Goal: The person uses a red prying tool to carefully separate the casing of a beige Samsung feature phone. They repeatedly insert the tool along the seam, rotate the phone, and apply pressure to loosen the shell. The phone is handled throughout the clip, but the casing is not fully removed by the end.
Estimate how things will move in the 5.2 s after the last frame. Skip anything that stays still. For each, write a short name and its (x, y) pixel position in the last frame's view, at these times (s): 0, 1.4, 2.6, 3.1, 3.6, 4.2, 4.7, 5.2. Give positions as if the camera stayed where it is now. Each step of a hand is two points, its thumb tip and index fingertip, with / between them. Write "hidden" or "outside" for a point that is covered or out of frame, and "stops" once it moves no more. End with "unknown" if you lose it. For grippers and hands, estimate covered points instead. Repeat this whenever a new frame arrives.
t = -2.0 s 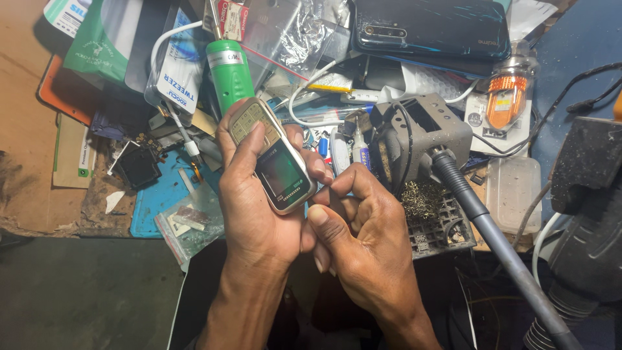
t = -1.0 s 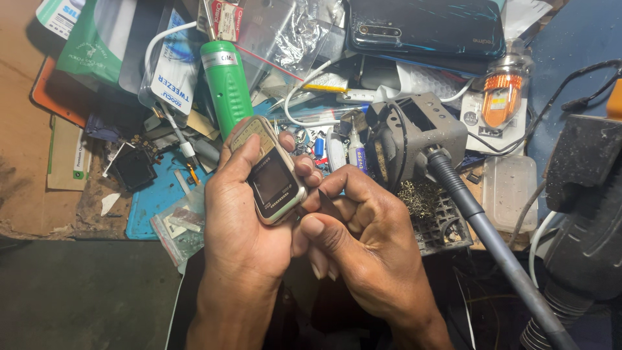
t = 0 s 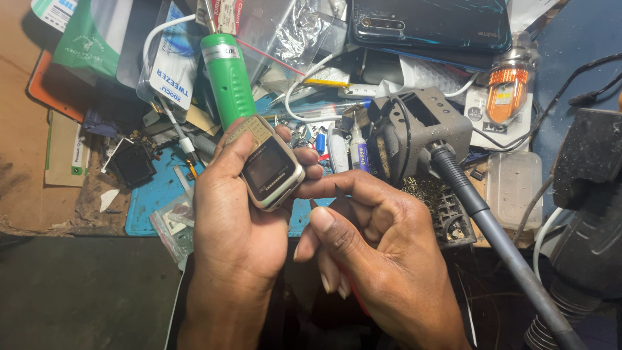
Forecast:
beige Samsung feature phone: (262, 162) (243, 153) (239, 155) (243, 156) (227, 146) (234, 143) (258, 151) (261, 159)
red-handled thread snips: (352, 283) (330, 249) (307, 270) (307, 275) (357, 229) (334, 238) (338, 221) (340, 219)
left hand: (240, 136)/(272, 129) (218, 127)/(219, 98) (210, 128)/(217, 97) (213, 130)/(219, 98) (198, 117)/(184, 73) (207, 122)/(193, 71) (206, 129)/(225, 85) (222, 131)/(237, 94)
right hand: (316, 212)/(301, 194) (317, 206)/(306, 198) (389, 194)/(353, 246) (393, 185)/(363, 256) (417, 173)/(362, 175) (329, 189)/(305, 180) (308, 200)/(303, 191) (301, 205)/(297, 184)

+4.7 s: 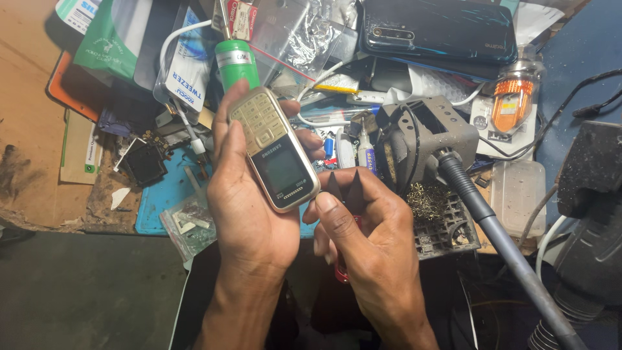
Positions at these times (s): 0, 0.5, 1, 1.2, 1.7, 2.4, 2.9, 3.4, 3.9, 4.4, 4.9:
beige Samsung feature phone: (273, 149) (275, 156) (233, 149) (229, 151) (235, 153) (240, 155) (243, 155) (256, 150) (293, 146) (313, 143) (328, 145)
red-handled thread snips: (349, 220) (351, 218) (330, 220) (329, 221) (320, 246) (327, 230) (321, 246) (337, 220) (346, 225) (351, 219) (361, 211)
left hand: (226, 125)/(244, 85) (240, 128)/(255, 93) (192, 129)/(197, 91) (187, 129)/(191, 95) (194, 135)/(197, 98) (200, 134)/(205, 97) (203, 137)/(211, 99) (207, 125)/(219, 84) (264, 117)/(263, 82) (304, 120)/(287, 71) (329, 135)/(306, 84)
right hand: (321, 198)/(315, 190) (315, 202)/(309, 182) (363, 177)/(308, 161) (365, 192)/(300, 155) (357, 188)/(335, 206) (360, 188)/(317, 201) (358, 188)/(335, 215) (376, 174)/(304, 164) (355, 194)/(316, 164) (353, 188)/(331, 143) (350, 186)/(334, 143)

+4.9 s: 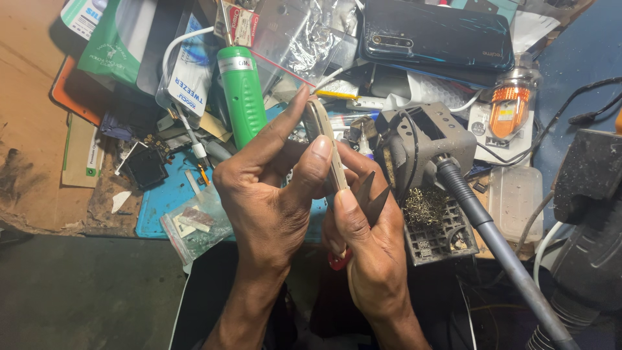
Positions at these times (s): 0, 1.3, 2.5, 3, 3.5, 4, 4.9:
beige Samsung feature phone: (327, 151) (329, 153) (321, 159) (328, 150) (315, 155) (322, 177) (329, 183)
left hand: (328, 141)/(305, 91) (333, 183)/(281, 109) (329, 181)/(275, 99) (333, 176)/(295, 77) (330, 173)/(293, 101) (343, 168)/(329, 128) (296, 141)/(291, 113)
right hand: (348, 191)/(333, 148) (334, 200)/(336, 142) (326, 196)/(330, 150) (335, 197)/(337, 148) (329, 199)/(323, 145) (328, 206)/(332, 159) (366, 176)/(331, 182)

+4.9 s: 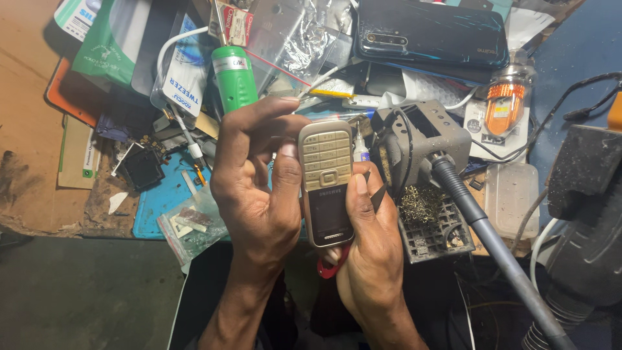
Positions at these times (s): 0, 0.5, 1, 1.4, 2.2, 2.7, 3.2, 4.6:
beige Samsung feature phone: (328, 183) (319, 195) (325, 185) (328, 180) (329, 181) (327, 183) (324, 175) (319, 185)
red-handled thread snips: (354, 226) (355, 207) (348, 214) (340, 217) (346, 218) (342, 219) hidden hidden
left hand: (294, 141)/(288, 112) (323, 144)/(344, 119) (323, 139)/(333, 119) (322, 137)/(327, 124) (321, 134)/(327, 125) (320, 135)/(331, 125) (331, 185)/(299, 113) (329, 206)/(304, 118)
right hand: (364, 176)/(330, 181) (337, 189)/(313, 177) (330, 193)/(309, 185) (328, 190)/(314, 181) (323, 186)/(306, 205) (317, 200)/(315, 207) (328, 195)/(326, 186) (301, 212)/(312, 195)

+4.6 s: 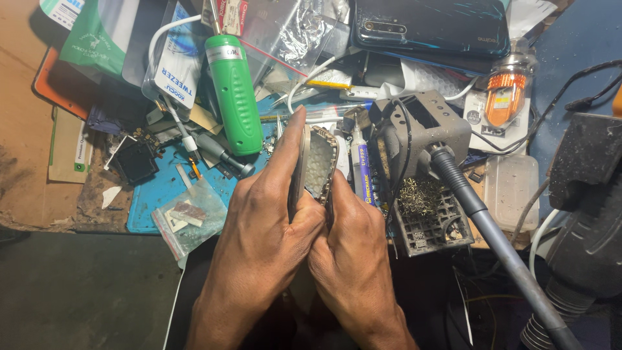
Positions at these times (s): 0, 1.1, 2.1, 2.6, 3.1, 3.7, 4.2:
beige Samsung feature phone: (314, 177) (298, 173) (261, 159) (264, 158) (248, 135) (280, 175) (284, 188)
red-handled thread snips: hidden hidden hidden hidden (342, 214) (350, 231) (349, 212)
left hand: (324, 198)/(298, 108) (309, 189)/(286, 99) (271, 159)/(238, 82) (278, 160)/(242, 86) (245, 157)/(199, 68) (275, 193)/(243, 149) (273, 201)/(279, 145)
right hand: (297, 205)/(308, 187) (298, 221)/(287, 176) (273, 223)/(273, 154) (279, 219)/(276, 160) (283, 200)/(310, 146) (327, 197)/(344, 139) (311, 190)/(334, 139)

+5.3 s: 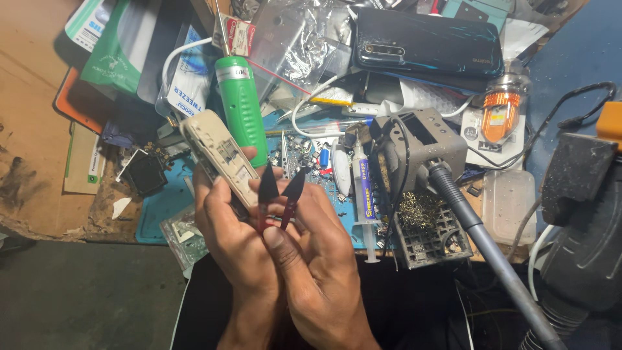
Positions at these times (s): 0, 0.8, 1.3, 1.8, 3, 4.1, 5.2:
beige Samsung feature phone: (222, 163) (227, 154) (245, 158) (252, 157) (332, 175) (313, 194) (323, 194)
red-handled thread snips: (278, 210) (310, 155) (312, 54) (325, 70) (326, 80) stops
left hand: (228, 180)/(242, 147) (225, 176)/(220, 128) (243, 181)/(240, 133) (251, 179)/(246, 130) (323, 214)/(311, 154) (314, 179)/(296, 138) (315, 234)/(301, 126)
right hand: (267, 231)/(265, 185) (306, 189)/(329, 165) (309, 103)/(307, 91) (318, 118)/(323, 76) (337, 187)/(336, 135) (310, 203)/(317, 149) (318, 196)/(331, 146)

